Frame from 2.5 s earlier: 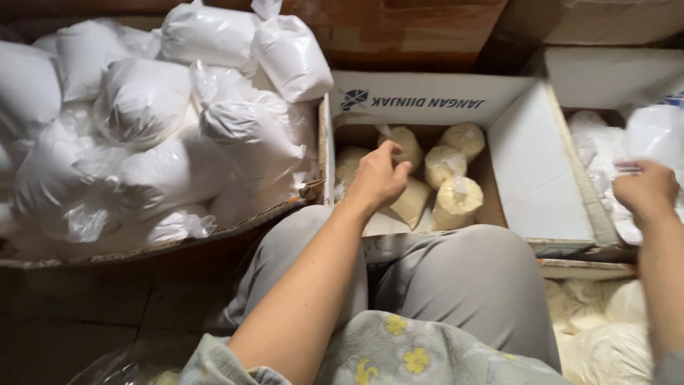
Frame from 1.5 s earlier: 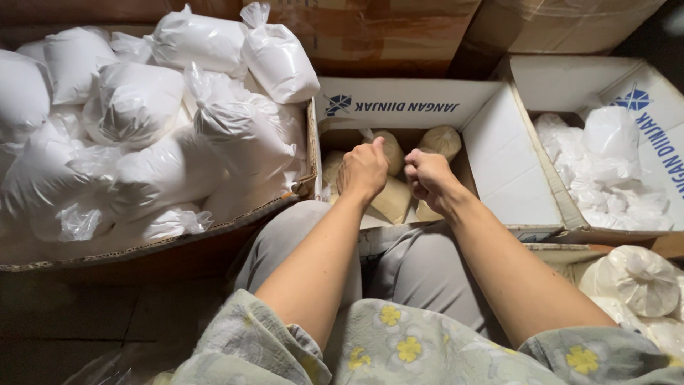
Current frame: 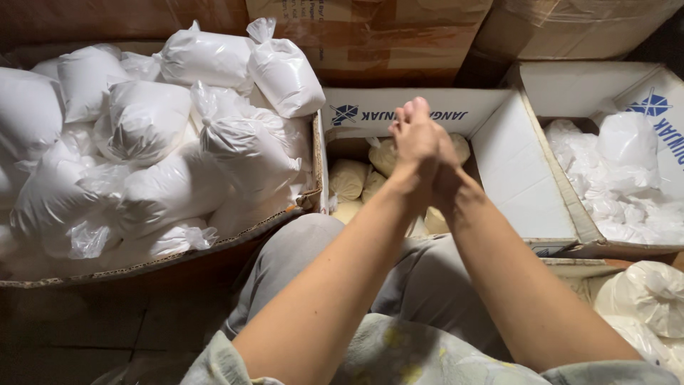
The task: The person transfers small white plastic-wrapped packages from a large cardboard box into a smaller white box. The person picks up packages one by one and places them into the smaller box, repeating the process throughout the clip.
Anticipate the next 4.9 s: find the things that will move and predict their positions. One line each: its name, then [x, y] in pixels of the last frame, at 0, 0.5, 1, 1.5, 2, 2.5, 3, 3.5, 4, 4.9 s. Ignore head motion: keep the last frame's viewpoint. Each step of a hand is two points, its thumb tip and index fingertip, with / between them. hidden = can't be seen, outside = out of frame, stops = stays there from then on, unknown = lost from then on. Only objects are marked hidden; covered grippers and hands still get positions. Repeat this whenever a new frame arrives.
knotted white powder bag: [244, 148] [244, 148] [244, 148] [253, 129] [257, 114] [205, 115] [196, 108] [189, 119] [189, 119] hidden
left hand: [420, 99]/[405, 102] [338, 100]/[340, 95] [251, 130]/[223, 106] [219, 147]/[166, 143] [229, 118]/[200, 129] [184, 95]/[157, 126] [209, 98]/[114, 104] [437, 88]/[435, 61] [594, 153]/[604, 136] [596, 208]/[589, 191]
right hand: [419, 106]/[395, 110] [374, 130]/[352, 136] [266, 157]/[265, 117] [234, 162]/[260, 109] [220, 151]/[250, 100] [211, 154]/[202, 94] [252, 151]/[241, 116] [426, 132]/[421, 112] [582, 171]/[579, 155] [558, 253]/[540, 246]

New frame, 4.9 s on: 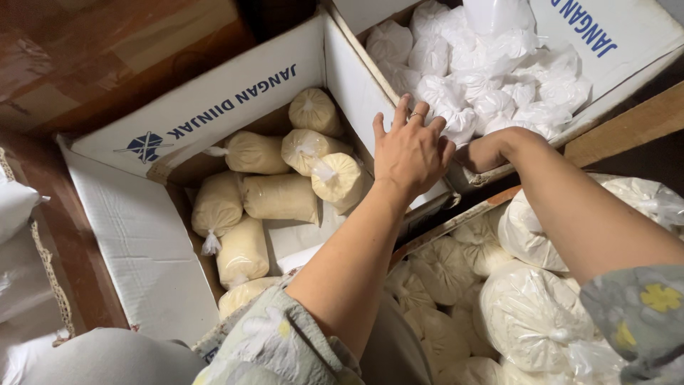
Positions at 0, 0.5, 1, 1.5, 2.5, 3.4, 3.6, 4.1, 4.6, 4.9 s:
small white plastic packet: hidden hidden hidden [435, 83] [425, 70] hidden hidden hidden hidden hidden
left hand: [450, 145]/[440, 122] [448, 135]/[440, 116] [450, 135]/[435, 118] [451, 136]/[437, 113] [450, 137]/[435, 124] [448, 141]/[434, 121] [449, 140]/[435, 126] [446, 139]/[433, 117] [445, 137]/[441, 120] [448, 92]/[434, 94]
right hand: [472, 172]/[455, 170] [463, 111]/[460, 97] [469, 135]/[464, 111] [437, 135]/[432, 117] [433, 56]/[422, 59] [425, 134]/[417, 130] [418, 100]/[413, 91] [410, 123]/[415, 116] [424, 116]/[420, 91] [427, 98]/[427, 77]

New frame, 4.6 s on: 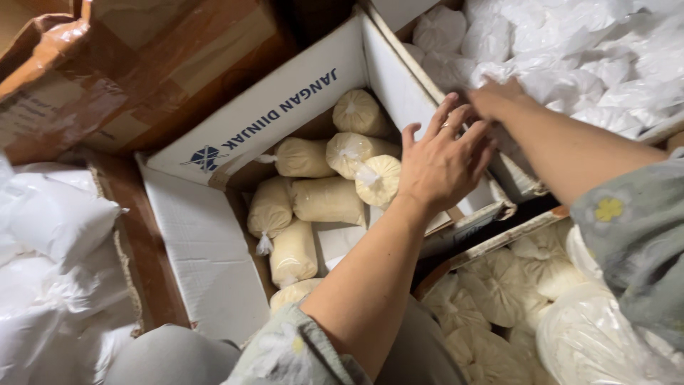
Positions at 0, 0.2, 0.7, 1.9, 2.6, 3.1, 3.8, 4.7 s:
left hand: [492, 146]/[487, 125] [497, 92]/[481, 94] [483, 84]/[479, 77] [476, 120]/[464, 95] [541, 128]/[546, 83] [536, 141]/[526, 110] [534, 141]/[527, 119] [493, 113]/[488, 102]
right hand: [473, 114]/[468, 86] [475, 95]/[476, 71] unknown

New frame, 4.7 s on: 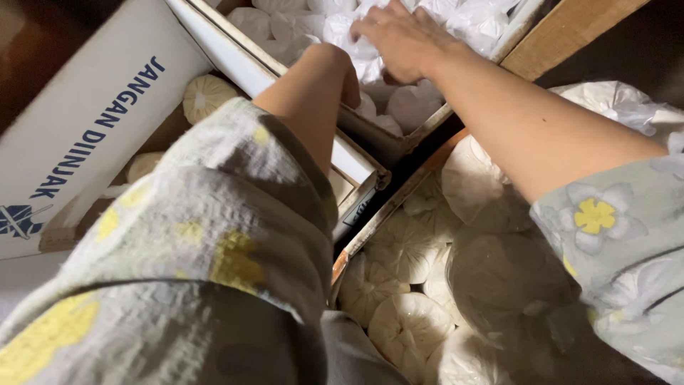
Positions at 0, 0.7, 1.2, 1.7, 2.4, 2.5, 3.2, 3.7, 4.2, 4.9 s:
left hand: [347, 81]/[341, 73] [318, 35]/[313, 36] [320, 44]/[315, 35] [330, 89]/[318, 66] [341, 100]/[329, 81] [343, 101]/[330, 81] [349, 100]/[334, 85] [355, 99]/[339, 85] [355, 98]/[361, 73] [105, 383]/[54, 328]
right hand: [405, 59]/[366, 40] [373, 102]/[371, 86] [374, 106]/[379, 102] [369, 105]/[373, 107] [369, 109]/[372, 103] [368, 112]/[369, 103] [371, 110]/[363, 89] [379, 91]/[363, 68] [375, 66]/[357, 38] [111, 257]/[71, 220]

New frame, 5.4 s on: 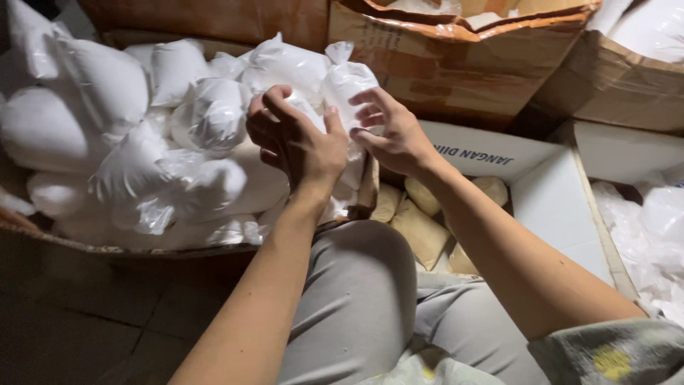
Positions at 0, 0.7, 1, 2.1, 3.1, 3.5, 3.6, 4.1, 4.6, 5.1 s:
knotted white powder bag: [302, 110] [275, 119] [281, 123] [563, 149] [673, 214] [617, 219] [605, 216] [604, 224] [593, 228] hidden
left hand: [337, 113]/[292, 94] [295, 123]/[249, 127] [318, 141]/[255, 121] [546, 191]/[558, 117] [627, 252]/[650, 205] [611, 232]/[628, 194] [612, 225]/[631, 187] [606, 216]/[627, 182] [596, 218]/[613, 189] [580, 219]/[592, 196]
right hand: [353, 136]/[356, 104] [298, 115]/[306, 94] [298, 119]/[311, 93] [549, 175]/[537, 130] outside [633, 214]/[660, 210] [619, 215]/[643, 215] [592, 224]/[640, 224] [580, 234]/[594, 229] [574, 242]/[574, 243]

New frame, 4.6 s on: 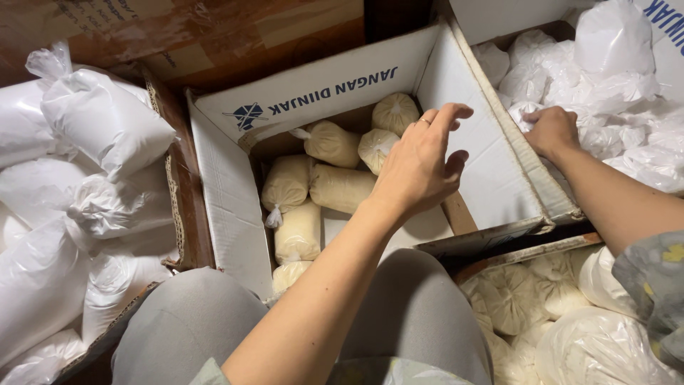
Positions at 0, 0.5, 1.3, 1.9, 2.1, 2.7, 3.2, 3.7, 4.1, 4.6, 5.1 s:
knotted white powder bag: [123, 203] [123, 203] [123, 203] [123, 203] [123, 203] [105, 254] [79, 255] [54, 267] [35, 268] [20, 277] [64, 245]
knotted white powder bag: [109, 120] [109, 120] [109, 120] [109, 120] [109, 120] [109, 120] [109, 120] [109, 120] [103, 135] [93, 157] [180, 174]
left hand: [463, 157]/[468, 112] [449, 163]/[453, 127] [335, 208]/[327, 176] [129, 269]/[106, 235] [63, 310]/[17, 278] [64, 326]/outside [73, 316]/outside [32, 300]/outside [11, 302]/outside outside [26, 281]/outside
right hand: [510, 131]/[525, 116] [515, 136]/[518, 134] [549, 136]/[542, 122] [297, 156]/[295, 142] [143, 214]/[147, 190] [89, 278]/[42, 270] [14, 291]/outside outside [85, 201]/[64, 100] [74, 217]/[57, 111] [107, 224]/[149, 146]

